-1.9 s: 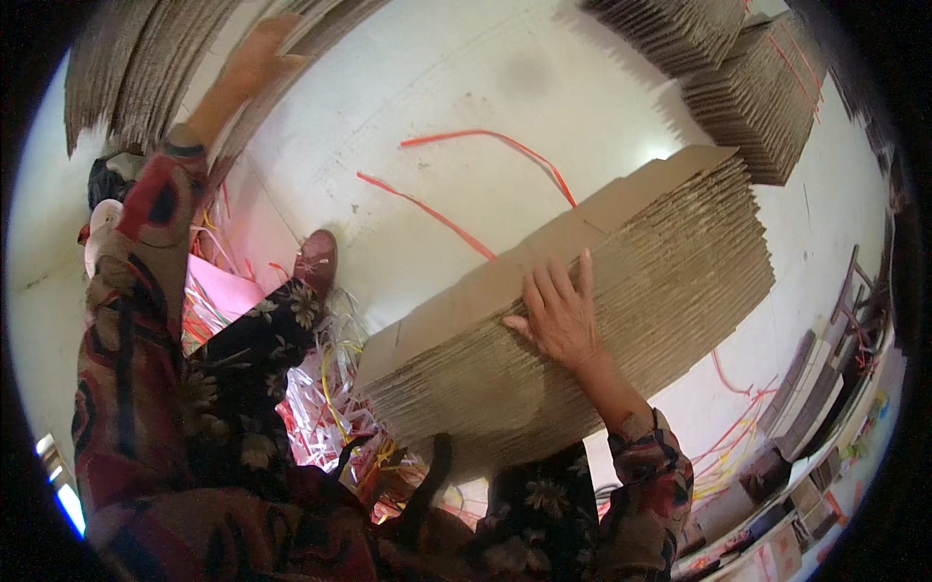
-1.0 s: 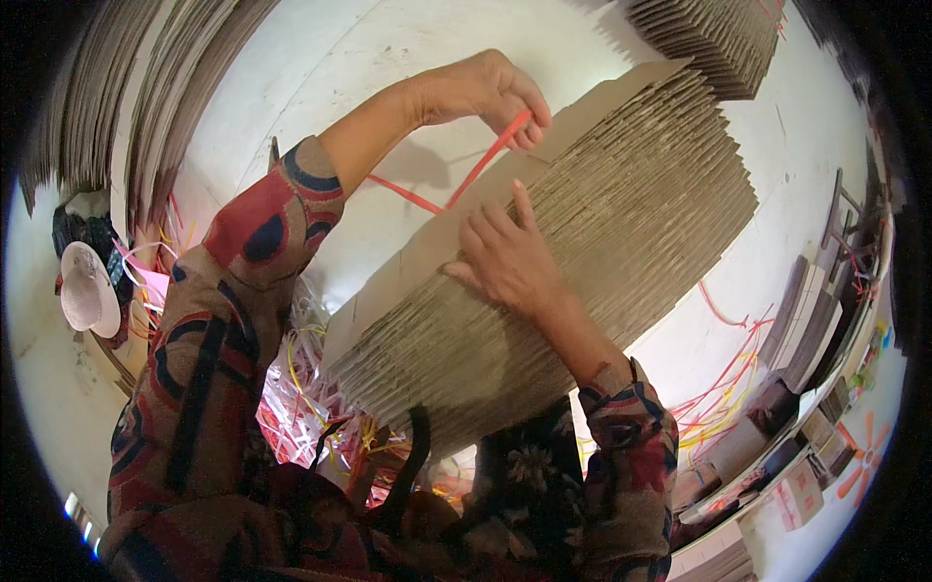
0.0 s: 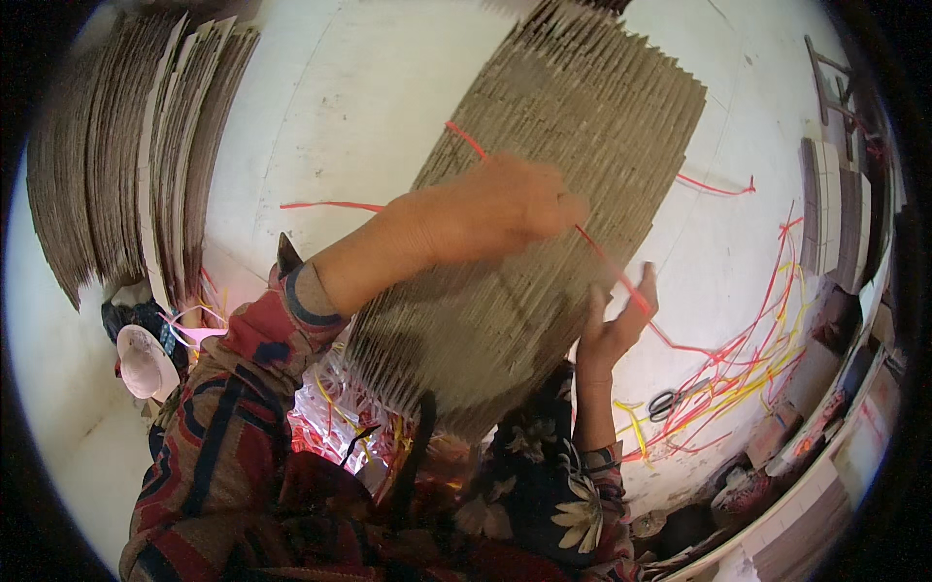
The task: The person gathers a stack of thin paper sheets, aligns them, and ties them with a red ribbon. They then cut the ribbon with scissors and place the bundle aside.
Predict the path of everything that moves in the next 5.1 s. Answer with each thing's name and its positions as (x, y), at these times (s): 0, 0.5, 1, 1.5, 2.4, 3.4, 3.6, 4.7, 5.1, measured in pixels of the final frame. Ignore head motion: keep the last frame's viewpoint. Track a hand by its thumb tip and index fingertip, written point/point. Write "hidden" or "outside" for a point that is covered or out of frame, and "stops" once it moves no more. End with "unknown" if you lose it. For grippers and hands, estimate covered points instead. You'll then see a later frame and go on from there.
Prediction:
red ribbon: (488, 160) (525, 171) (529, 170) (532, 173) (533, 177) (528, 170) (521, 170) (567, 193) (590, 211)
left hand: (544, 223)/(555, 217) (589, 238)/(598, 234) (593, 230)/(604, 223) (584, 220)/(590, 222) (578, 219)/(592, 218) (597, 207)/(602, 203) (599, 204)/(602, 196) (557, 188)/(554, 185) (597, 173)/(566, 194)
right hand: (587, 286)/(620, 265) (598, 259)/(600, 260) (582, 249)/(584, 244) (631, 180)/(634, 169) (623, 247)/(622, 263) (587, 218)/(592, 207) (585, 215)/(591, 204) (601, 223)/(604, 216) (638, 217)/(626, 236)

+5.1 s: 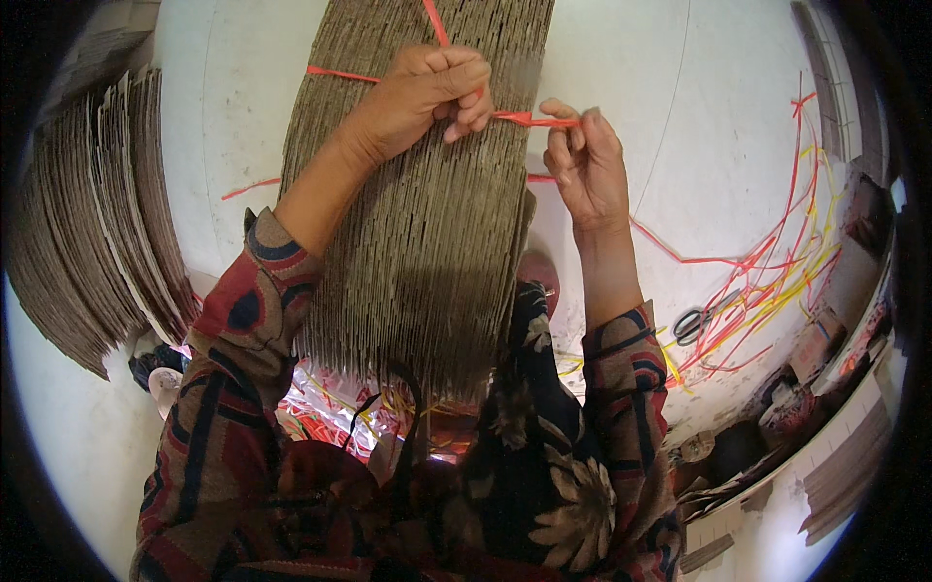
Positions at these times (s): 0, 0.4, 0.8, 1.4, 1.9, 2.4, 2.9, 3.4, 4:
red ribbon: (498, 115) (472, 111) (478, 110) (476, 111) (475, 115) (441, 93) (507, 93) (499, 123) (510, 97)
left hand: (486, 63)/(458, 104) (472, 70)/(438, 96) (472, 72)/(439, 100) (469, 62)/(443, 95) (459, 56)/(437, 87) (628, 153)/(604, 133) (507, 102)/(546, 77) (507, 103)/(508, 109) (500, 91)/(517, 75)
right hand: (587, 106)/(577, 134) (565, 89)/(571, 123) (533, 165)/(523, 149) (550, 81)/(550, 119) (536, 84)/(541, 116) (560, 79)/(550, 80) (528, 114)/(512, 104) (522, 118)/(516, 105) (518, 94)/(527, 91)

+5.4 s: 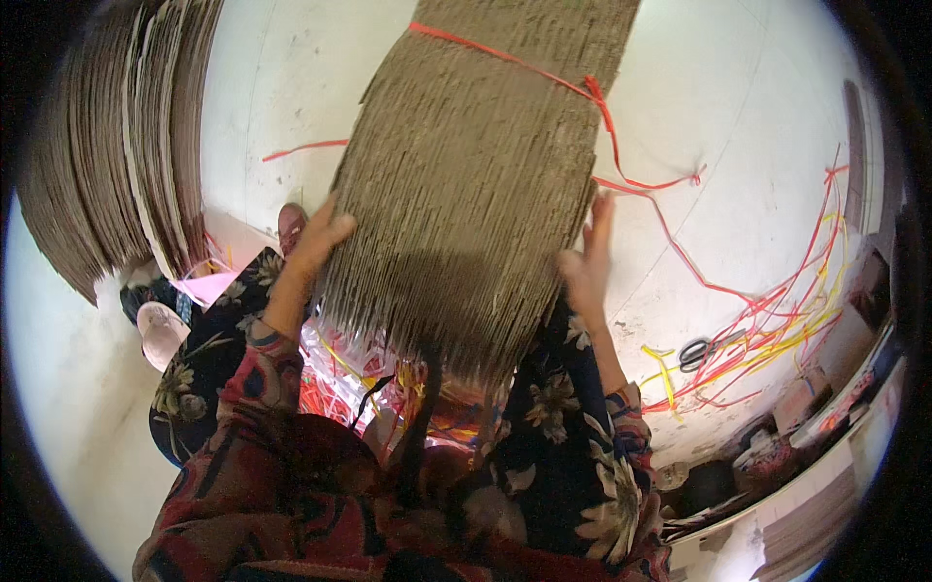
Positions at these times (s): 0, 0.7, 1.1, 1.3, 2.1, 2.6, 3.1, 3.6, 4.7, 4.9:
red ribbon: (655, 211) (655, 211) (363, 149) (355, 151) (537, 183) (429, 160) (409, 156) (403, 155) (434, 166) (435, 169)
left hand: (359, 220)/(347, 179) (414, 257)/(407, 188) (341, 147)/(343, 165) (333, 142)/(337, 152) (482, 200)/(494, 182) (576, 209)/(594, 204) (566, 212)/(578, 202) (551, 198)/(570, 193) (559, 206)/(576, 194) (561, 199)/(566, 186)
right hand: (564, 243)/(613, 193) (406, 244)/(377, 190) (405, 237)/(395, 199) (403, 234)/(393, 198) (449, 252)/(434, 221) (548, 244)/(576, 198) (604, 183)/(608, 179) (609, 200)/(619, 199) (691, 218)/(698, 195) (614, 233)/(602, 218)

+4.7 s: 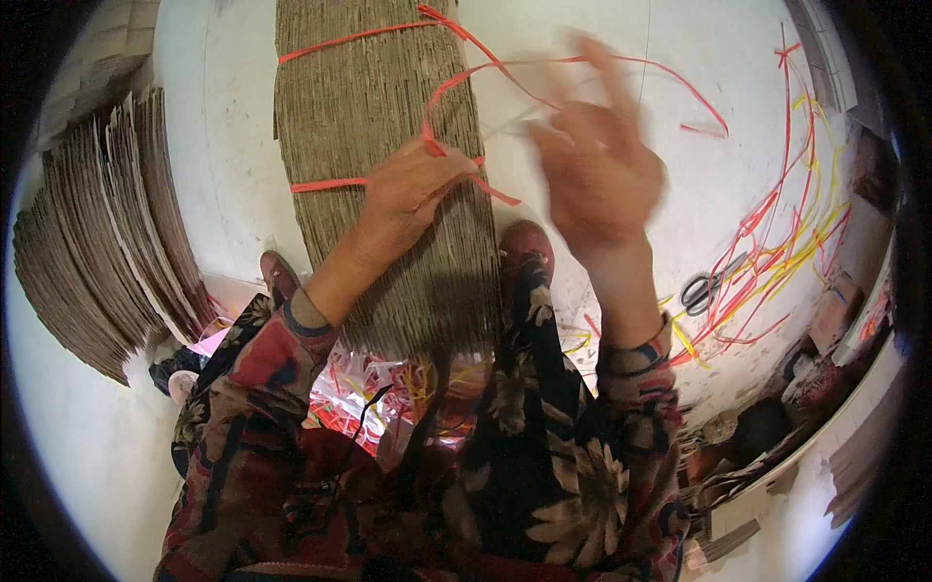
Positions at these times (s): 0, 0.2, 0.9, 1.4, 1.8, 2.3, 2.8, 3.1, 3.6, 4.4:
red ribbon: (349, 182) (350, 185) (478, 175) (479, 157) (435, 164) (421, 163) (418, 166) (371, 171) (464, 155) (456, 166)
left hand: (460, 180)/(470, 162) (454, 172)/(456, 159) (455, 176)/(450, 182) (442, 150)/(439, 171) (419, 131)/(405, 165) (412, 131)/(406, 163) (402, 122)/(395, 154) (537, 153)/(509, 165) (472, 132)/(494, 115) (450, 144)/(466, 137)
right hand: (565, 137)/(562, 111) (519, 187)/(503, 176) (476, 194)/(481, 183) (513, 132)/(501, 155) (492, 115)/(507, 146) (494, 153)/(486, 168) (486, 124)/(496, 157) (494, 135)/(484, 153) (493, 160)/(478, 153) (474, 170)/(473, 164)

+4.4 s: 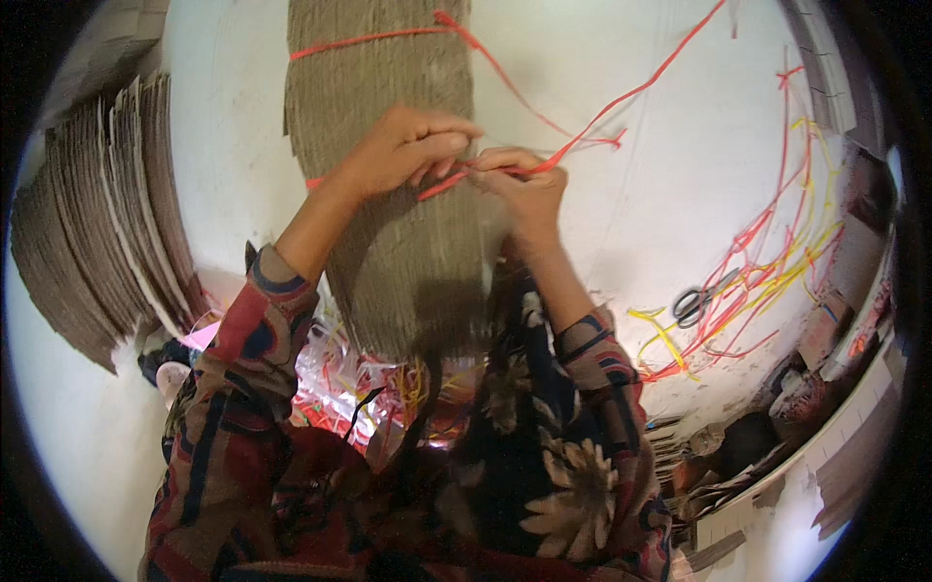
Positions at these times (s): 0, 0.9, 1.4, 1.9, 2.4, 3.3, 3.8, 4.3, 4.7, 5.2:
red ribbon: (382, 35) (382, 35) (382, 35) (382, 35) (382, 35) (382, 35) (382, 35) (382, 35) (455, 30) (459, 38)
red ribbon: (466, 172) (474, 157) (451, 164) (368, 176) (384, 177) (445, 168) (471, 169) (400, 173) stops
black-handled scissors: (699, 300) (699, 300) (699, 300) (702, 295) (684, 328) (541, 231) (520, 209) (539, 219) (525, 130) (500, 79)
red ribbon offcuts: hidden hidden hidden hidden hidden hidden hidden (639, 67) (641, 5) (659, 16)
left hand: (459, 150)/(474, 144) (464, 159)/(461, 159) (440, 173)/(451, 147) (477, 207)/(476, 178) (501, 181)/(494, 177) (554, 112)/(541, 120) (567, 134)/(566, 140) (507, 56)/(502, 56) (576, 19)/(554, 7) (611, 28)/(586, 22)
right hand: (479, 177)/(479, 170) (519, 138)/(509, 168) (577, 176)/(568, 169) (693, 301)/(699, 301) (694, 329)/(687, 322) (524, 258)/(539, 225) (501, 229)/(518, 202) (517, 241)/(539, 217) (500, 159)/(530, 134) (471, 101)/(510, 80)

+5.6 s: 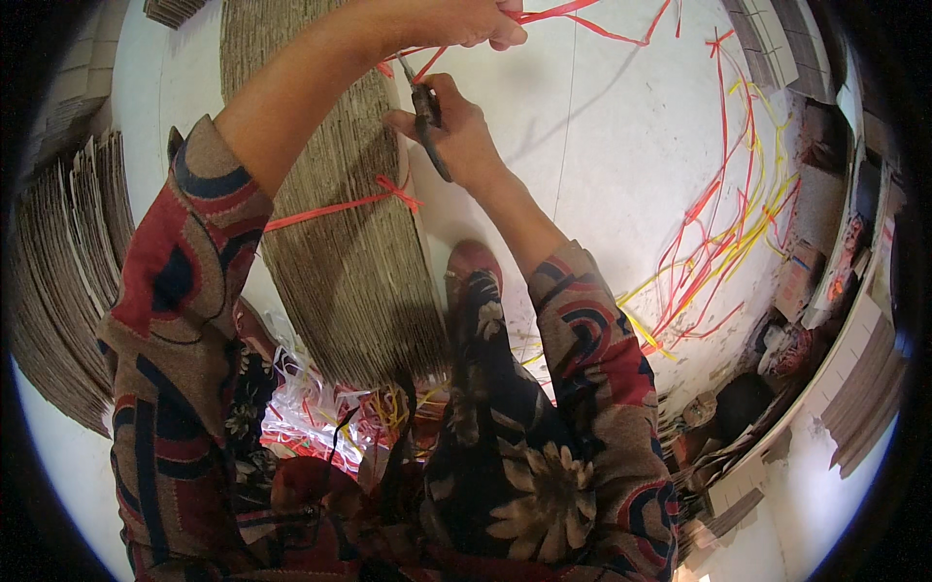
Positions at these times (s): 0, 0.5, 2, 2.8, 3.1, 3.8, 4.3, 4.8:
stack of brown cardboard sheets: (332, 160) (332, 160) (332, 160) (370, 129) (306, 179) hidden hidden hidden
red ribbon: (384, 67) (371, 63) (371, 63) (403, 55) (332, 120) hidden hidden hidden
red ribbon: (338, 208) (338, 208) (338, 208) (378, 183) (332, 246) (91, 219) hidden hidden
black-handled scissors: (422, 102) (432, 106) (537, 206) stops
red ribbon offcuts: (561, 12) (560, 18) (117, 309) (270, 158) (248, 214) hidden (105, 401) (82, 438)
left hand: (507, 36)/(490, 37) (522, 37)/(501, 43) (100, 425)/(104, 425) (269, 181)/(284, 192) (263, 243)/(278, 260) unknown
right hand: (390, 122)/(427, 97) (398, 118)/(434, 106) (650, 117)/(644, 117) (464, 117)/(449, 116) (399, 148)/(387, 147) unknown

